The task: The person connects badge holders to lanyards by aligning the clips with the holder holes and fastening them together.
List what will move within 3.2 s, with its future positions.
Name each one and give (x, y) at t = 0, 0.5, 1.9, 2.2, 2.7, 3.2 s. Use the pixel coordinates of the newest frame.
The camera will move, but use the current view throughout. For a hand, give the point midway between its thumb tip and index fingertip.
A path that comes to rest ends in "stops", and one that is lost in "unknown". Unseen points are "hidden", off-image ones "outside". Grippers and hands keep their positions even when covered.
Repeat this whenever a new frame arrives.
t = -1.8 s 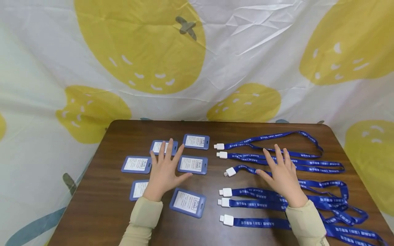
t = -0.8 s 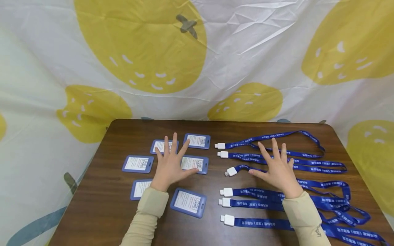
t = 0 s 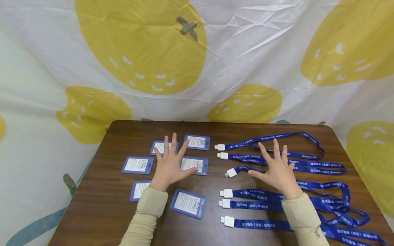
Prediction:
right hand: (247, 154) (248, 156) (236, 144) (230, 142) (224, 143) (220, 142)

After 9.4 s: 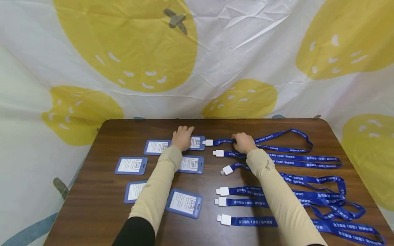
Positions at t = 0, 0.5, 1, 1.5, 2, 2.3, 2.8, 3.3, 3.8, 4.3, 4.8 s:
left hand: (190, 132) (191, 136) (187, 141) (186, 151) (186, 155) (188, 155) (189, 158) (189, 158) (188, 160) (191, 157) (190, 154)
right hand: (228, 141) (225, 140) (222, 143) (222, 151) (220, 155) (218, 152) (215, 150) stops

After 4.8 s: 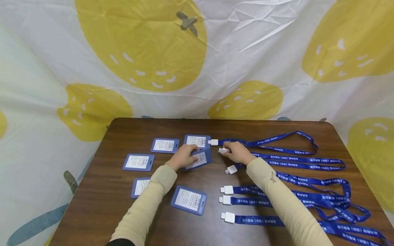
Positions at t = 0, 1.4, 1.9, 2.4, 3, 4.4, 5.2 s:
blue badge holder: (198, 159) (204, 155) (203, 154) (204, 153) (204, 153) (197, 156) (192, 158)
blue lanyard with white clip: (284, 161) (282, 161) (281, 159) (281, 159) (281, 159) (279, 155) (280, 153)
left hand: (196, 153) (201, 148) (201, 148) (202, 147) (202, 147) (195, 148) (191, 149)
right hand: (219, 151) (216, 148) (215, 148) (215, 148) (215, 147) (233, 152) (243, 152)

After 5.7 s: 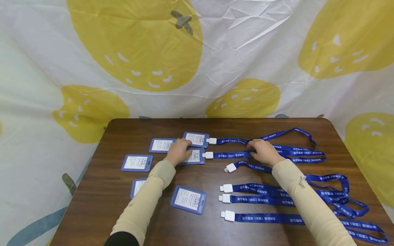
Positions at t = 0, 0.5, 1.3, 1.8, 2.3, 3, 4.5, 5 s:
blue lanyard with white clip: (308, 178) (308, 178) (308, 178) (308, 178) (308, 178) (308, 178) (289, 180) (288, 183)
left hand: (189, 145) (187, 148) (184, 157) (184, 167) (187, 175) (189, 190) (188, 189) (192, 187)
right hand: (242, 149) (239, 149) (242, 160) (239, 163) (237, 165) (228, 163) (223, 167) (224, 168)

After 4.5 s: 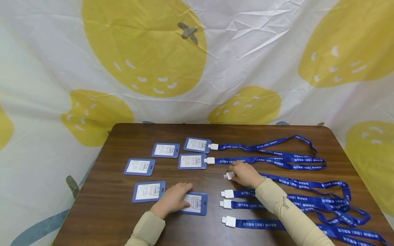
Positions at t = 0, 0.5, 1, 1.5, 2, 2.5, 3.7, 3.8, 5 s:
blue badge holder: (191, 203) (195, 202) (195, 194) (196, 179) (199, 171) (202, 167) (204, 168) stops
left hand: (189, 194) (194, 191) (192, 182) (192, 171) (193, 163) (197, 160) stops
right hand: (225, 172) (225, 173) (224, 173) (224, 169) (220, 166) (218, 165) stops

